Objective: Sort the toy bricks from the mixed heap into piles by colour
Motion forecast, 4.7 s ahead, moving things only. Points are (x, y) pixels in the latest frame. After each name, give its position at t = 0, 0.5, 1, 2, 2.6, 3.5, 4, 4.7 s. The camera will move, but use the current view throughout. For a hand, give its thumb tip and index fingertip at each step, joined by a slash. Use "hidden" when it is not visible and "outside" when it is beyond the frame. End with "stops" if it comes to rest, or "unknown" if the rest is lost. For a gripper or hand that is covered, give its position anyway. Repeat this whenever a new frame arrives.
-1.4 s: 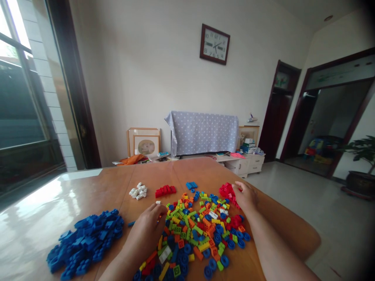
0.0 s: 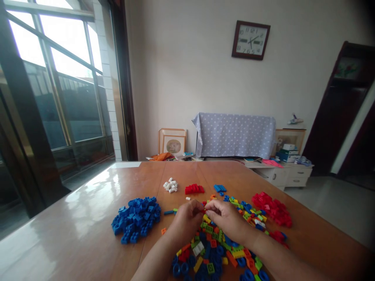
small red brick: (204, 206) (207, 191) (202, 190) stops
left hand: (204, 215)/(204, 214) (191, 199)/(190, 198) (189, 198)/(188, 199) (184, 197)/(185, 197) (185, 198)/(187, 198) (187, 199)/(188, 200) stops
right hand: (207, 213)/(204, 213) (209, 190)/(208, 192) (204, 191)/(203, 191) (203, 199)/(200, 201) unknown

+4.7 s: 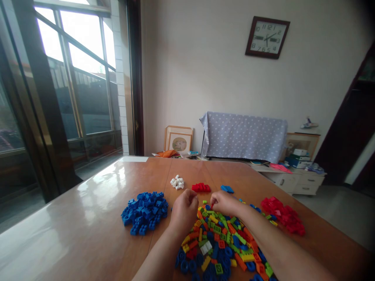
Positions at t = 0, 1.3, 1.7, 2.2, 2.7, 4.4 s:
small red brick: (212, 205) (211, 206) (213, 207) (212, 208) (212, 207) (211, 187)
left hand: (196, 197)/(197, 199) (211, 215)/(211, 210) (212, 215)/(212, 210) (211, 215)/(211, 209) (211, 214)/(208, 210) (193, 199)/(194, 198)
right hand: (217, 209)/(213, 209) (215, 207)/(213, 204) (216, 208)/(212, 204) (215, 210)/(211, 206) (214, 210)/(211, 205) (207, 179)/(207, 181)

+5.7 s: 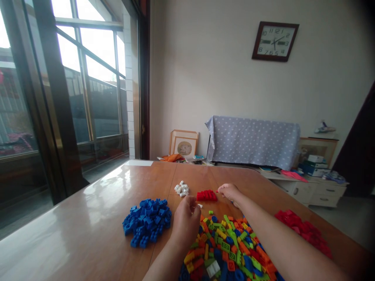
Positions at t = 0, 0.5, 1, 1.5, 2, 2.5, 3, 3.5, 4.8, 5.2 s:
left hand: (198, 206)/(198, 203) (197, 206)/(198, 203) (197, 206)/(198, 205) (197, 206)/(198, 205) (197, 205)/(198, 204) (199, 206)/(200, 205) (191, 210)/(195, 206) (199, 220)/(199, 216) (201, 223)/(203, 218) (199, 222)/(203, 216)
right hand: (217, 189)/(218, 190) (213, 188)/(214, 188) (211, 192)/(213, 191) (213, 189)/(214, 190) (210, 188)/(212, 189) (234, 206)/(233, 207) (236, 260)/(225, 239) (233, 240)/(228, 231) (234, 234)/(228, 226) (235, 235)/(228, 228)

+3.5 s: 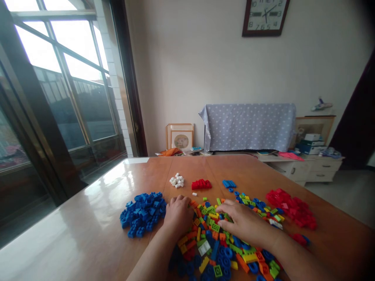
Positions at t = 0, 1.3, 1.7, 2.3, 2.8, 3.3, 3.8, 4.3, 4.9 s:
orange brick: (194, 205) (198, 205) (197, 204) (212, 203) (213, 203) (213, 204) (213, 204) (215, 206) (218, 211)
left hand: (191, 207)/(192, 204) (193, 210)/(195, 205) (191, 209)/(195, 204) (217, 210)/(209, 204) (215, 205)/(211, 205) (221, 208)/(214, 208) (222, 210)/(214, 208) (223, 213)/(214, 211) (227, 221)/(217, 216)
right hand: (222, 222)/(218, 215) (222, 217)/(217, 210) (223, 217)/(217, 212) (218, 207)/(214, 206) (219, 206)/(218, 209) (218, 206)/(217, 208) (218, 206)/(216, 207) (217, 207)/(215, 207) (220, 209)/(218, 213)

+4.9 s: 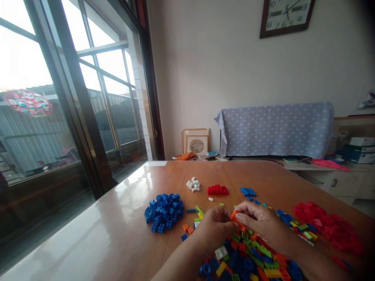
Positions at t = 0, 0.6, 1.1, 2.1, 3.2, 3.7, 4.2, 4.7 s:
orange brick: (235, 216) (234, 216) (237, 215) (262, 180) hidden (266, 193) stops
left hand: (244, 227)/(234, 221) (242, 224)/(236, 229) (242, 224)/(234, 229) (229, 210)/(226, 213) (228, 214)/(227, 218) (228, 213)/(228, 218) (228, 213)/(228, 217) (224, 209)/(223, 213)
right hand: (237, 215)/(235, 218) (236, 216)/(235, 222) (235, 215)/(234, 216) (262, 177)/(260, 180) unknown

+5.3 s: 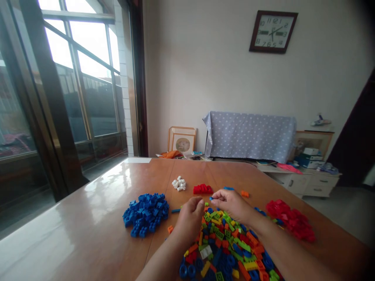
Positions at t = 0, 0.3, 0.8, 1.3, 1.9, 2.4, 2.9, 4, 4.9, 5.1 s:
small blue brick: (212, 198) (210, 205) (212, 209) hidden hidden hidden hidden hidden hidden hidden
small dark blue brick: hidden hidden hidden (213, 210) (214, 210) (212, 212) (156, 187) hidden hidden hidden
left hand: (206, 201)/(207, 204) (213, 207)/(214, 208) (211, 207)/(208, 203) (165, 183)/(160, 183) (158, 191)/(156, 186) (219, 222)/(220, 215) (159, 186)/(155, 186) (185, 198)/(186, 199) (214, 231)/(214, 217) (211, 232)/(214, 221)
right hand: (212, 201)/(211, 200) (208, 213)/(206, 215) (215, 218)/(206, 208) (219, 213)/(215, 203) (217, 215)/(212, 207) (217, 209)/(213, 203) (222, 203)/(219, 203) (210, 235)/(214, 240) (235, 218)/(236, 221) (231, 225)/(230, 223)

